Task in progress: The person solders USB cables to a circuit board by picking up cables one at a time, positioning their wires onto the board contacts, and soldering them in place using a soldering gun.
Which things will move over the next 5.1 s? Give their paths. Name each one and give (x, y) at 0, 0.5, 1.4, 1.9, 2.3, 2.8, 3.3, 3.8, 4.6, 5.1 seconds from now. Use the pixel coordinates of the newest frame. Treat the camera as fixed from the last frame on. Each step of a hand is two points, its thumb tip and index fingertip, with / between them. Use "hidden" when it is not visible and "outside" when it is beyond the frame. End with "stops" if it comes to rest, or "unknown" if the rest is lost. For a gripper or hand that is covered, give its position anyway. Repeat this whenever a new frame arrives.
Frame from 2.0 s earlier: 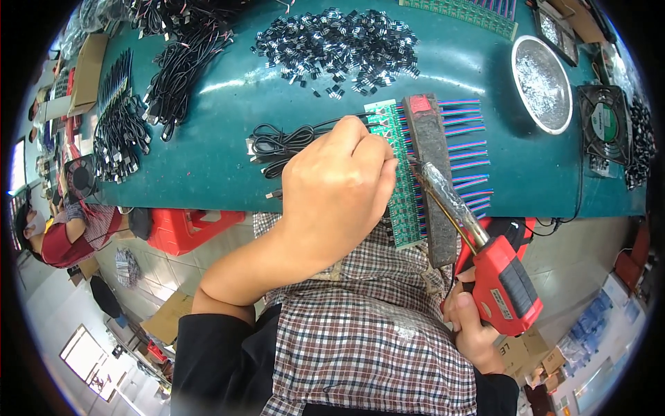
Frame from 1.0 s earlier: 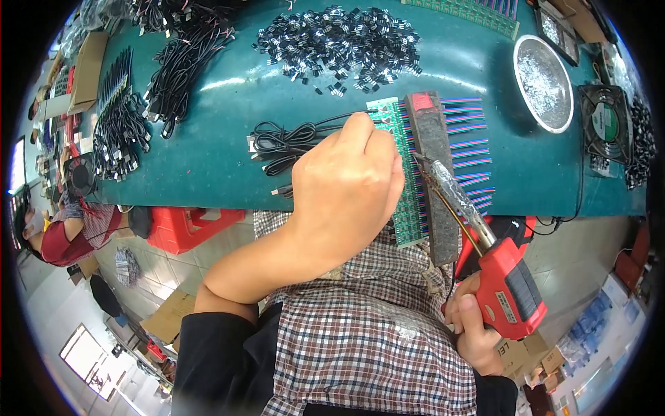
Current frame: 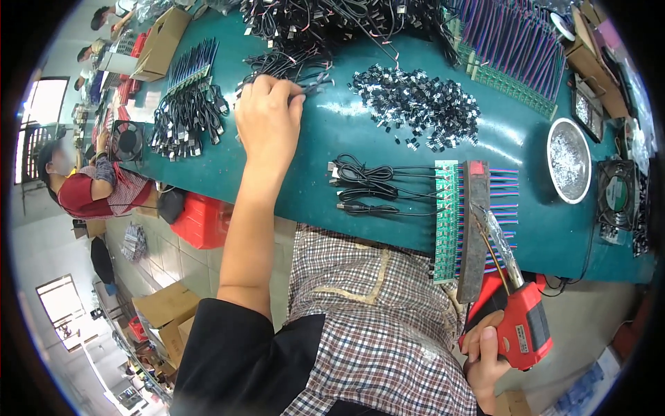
red soldering gun: (521, 316) (522, 314) (543, 289) (525, 269) (521, 266) (536, 304) (505, 321) (500, 318) (504, 324) (509, 327)
coiled black USB cable: (286, 83) (256, 126) (406, 204) (418, 223) (424, 234) (432, 216) (436, 214) (441, 213) stops
coiled black USB cable: hidden (259, 112) (321, 126) stops
left hand: (300, 98)/(296, 88) (324, 135)/(322, 127) (439, 211)/(438, 203) (447, 231)/(446, 225) (443, 239)/(447, 233) (433, 222)/(433, 218) (431, 218)/(433, 214) stops
right hand: (484, 328)/(482, 331) (485, 325)/(485, 328) (488, 301)/(500, 280) (463, 293)/(481, 239) (466, 284)/(482, 244) (482, 314)/(504, 281) (467, 333)/(472, 323) (466, 329)/(465, 333) (467, 334)/(467, 336) (470, 336)/(471, 337)

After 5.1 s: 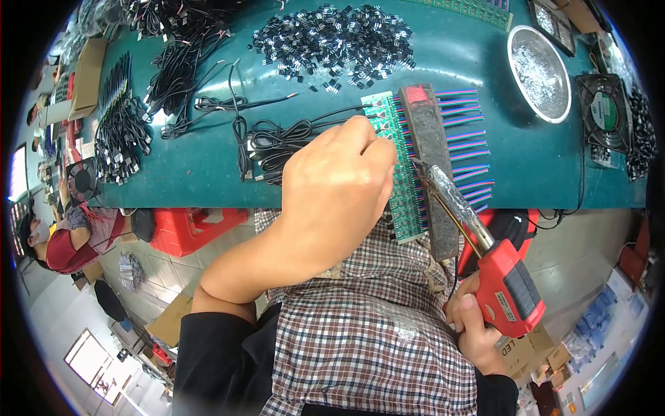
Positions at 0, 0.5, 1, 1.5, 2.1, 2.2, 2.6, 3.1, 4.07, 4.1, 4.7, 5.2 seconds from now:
red soldering gun: (504, 279) (515, 280) (514, 279) (517, 280) (498, 280) (497, 278) (491, 275) (500, 282) (499, 285) (502, 288) (513, 286) (513, 285)
coiled black USB cable: (393, 164) (315, 180) (315, 180) hidden hidden hidden hidden hidden hidden hidden hidden hidden
coiled black USB cable: (221, 104) (221, 104) (258, 103) (321, 92) (394, 170) (395, 170) (394, 169) (393, 170) (396, 171) (397, 171) (310, 163) (310, 163)
coiled black USB cable: (241, 145) (241, 145) (241, 145) (241, 145) (241, 145) (241, 145) (241, 145) (241, 145) (241, 145) (241, 145) (241, 145) (308, 159)
left hand: (379, 167)/(381, 163) (299, 103)/(289, 97) (275, 103)/(270, 94) (308, 104)/(311, 93) (382, 169)/(380, 167) (382, 169)/(378, 166) (380, 172)/(375, 170) (380, 170)/(375, 169) (385, 172)/(380, 163) (386, 172)/(381, 163) (310, 111)/(308, 96) (327, 148)/(319, 139)

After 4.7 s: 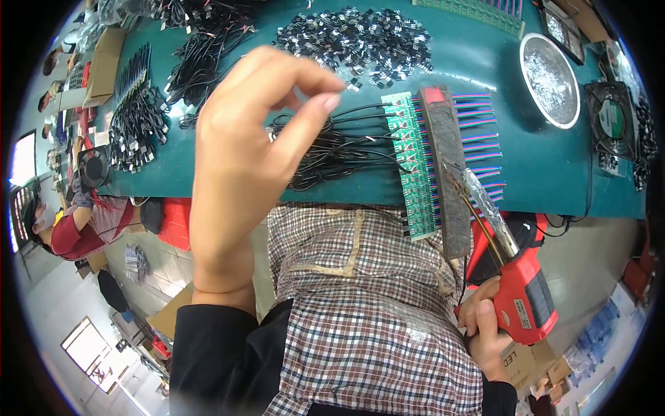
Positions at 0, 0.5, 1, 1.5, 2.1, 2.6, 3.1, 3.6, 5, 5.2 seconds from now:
red soldering gun: (522, 289) (522, 287) (531, 277) (511, 253) (527, 236) (531, 235) (534, 235) (524, 241) (507, 293) (500, 291)
coiled black USB cable: (306, 177) (322, 156) (363, 202) (429, 244) (432, 239) (432, 241) (434, 238) (435, 245) (403, 167) (402, 167)
left hand: (330, 106)/(329, 92) (344, 145)/(336, 135) (373, 205)/(369, 199) (418, 242)/(410, 240) (415, 239)/(411, 238) (426, 242)/(419, 241) (423, 235)/(420, 233) (426, 240)/(425, 236) (399, 172)/(402, 160) (397, 175)/(398, 164)
right hand: (478, 302)/(479, 301) (478, 301)/(479, 299) (469, 289)/(485, 280) (432, 257)/(467, 234) (438, 253)/(481, 219) (441, 241)/(481, 217) (443, 242)/(490, 213) (436, 247)/(481, 221) (457, 309)/(473, 280) (447, 310)/(456, 287)

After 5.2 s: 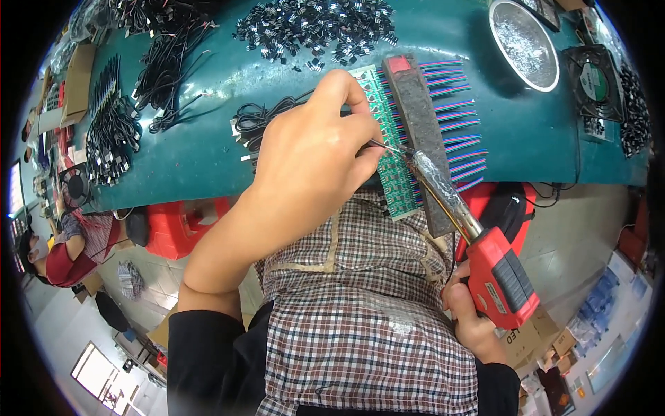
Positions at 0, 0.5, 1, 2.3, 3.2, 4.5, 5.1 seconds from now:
red soldering gun: (496, 268) (493, 264) (504, 268) (508, 273) (497, 266) (504, 274) (516, 267)
coiled black USB cable: (374, 144) (380, 143) (384, 143) (365, 162) (380, 157) (381, 162) (321, 173)
left hand: (372, 154)/(371, 142) (371, 151)/(369, 140) (371, 150)/(369, 141) (374, 158)/(370, 155) (373, 158)/(363, 158) (372, 161)/(366, 159) (325, 134)/(325, 123)
right hand: (441, 293)/(448, 269) (451, 281)/(453, 280) (456, 283)/(462, 283) (460, 290)/(464, 279) (453, 283)/(455, 285) (458, 288)/(458, 294) (474, 284)/(474, 277)

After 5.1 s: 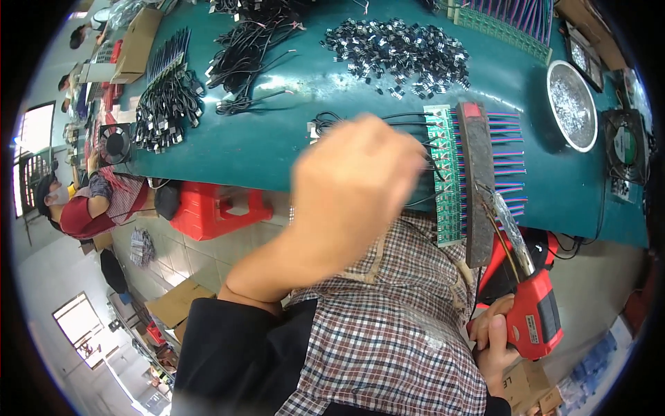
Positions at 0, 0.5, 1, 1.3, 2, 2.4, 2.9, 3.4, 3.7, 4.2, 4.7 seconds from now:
red soldering gun: (532, 307) (535, 310) (522, 316) (513, 311) (510, 310) (510, 310) (512, 310) (514, 314) (519, 315) (538, 316) (541, 304)
coiled black USB cable: (386, 191) (336, 192) (336, 192) (336, 192) (336, 192) hidden hidden hidden hidden hidden hidden
coiled black USB cable: (236, 106) (247, 87) (442, 199) (444, 199) (446, 198) (447, 198) (448, 196) (449, 195) (451, 195) (450, 198) (345, 181)
left hand: (396, 157)/(400, 148) (262, 80)/(262, 68) (431, 201)/(434, 198) (430, 199)/(433, 198) (431, 199)/(434, 198) (431, 197)/(432, 196) (433, 195)/(430, 192) (434, 194)/(431, 190) (435, 194)/(432, 190) (433, 197)/(434, 191) (449, 206)/(446, 198)
right hand: (493, 317)/(493, 311) (495, 316)/(494, 316) (478, 324)/(480, 323) (475, 321)/(476, 316) (461, 328)/(470, 309) (464, 324)/(470, 311) (473, 320)/(473, 314) (463, 330)/(473, 311) (477, 323)/(480, 328) (497, 321)/(495, 322) (507, 314)/(504, 303)

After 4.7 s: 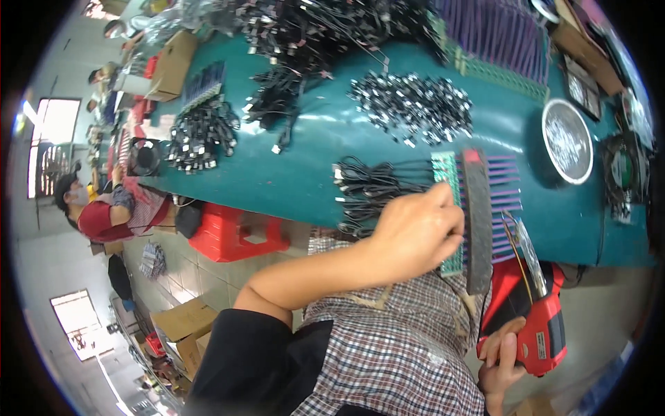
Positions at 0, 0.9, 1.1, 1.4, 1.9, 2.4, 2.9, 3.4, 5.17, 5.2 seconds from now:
red soldering gun: (539, 326) (525, 340) (518, 344) (510, 338) (507, 335) (525, 337) (538, 329) (537, 316) (528, 254) (526, 252)
coiled black USB cable: (355, 228) (361, 226) (361, 229) (361, 227) (362, 229) (359, 229) (369, 230) stops
coiled black USB cable: (285, 131) (285, 131) (285, 131) (285, 131) (285, 131) (285, 131) (271, 114) (254, 93) (458, 262) (460, 263)
left hand: (454, 239)/(451, 232) (440, 233)/(439, 228) (440, 235)/(437, 233) (439, 233)/(438, 232) (439, 233)/(437, 233) (441, 232)/(439, 232) (340, 121)/(340, 112) (250, 84)/(248, 81) (454, 261)/(451, 253) (454, 264)/(451, 255)
right hand: (506, 336)/(504, 327) (485, 346)/(485, 350) (476, 354)/(479, 351) (471, 351)/(476, 342) (473, 346)/(472, 350) (484, 346)/(483, 347) (503, 338)/(502, 327) (503, 322)/(499, 327) (466, 271)/(506, 242) (464, 269)/(508, 240)

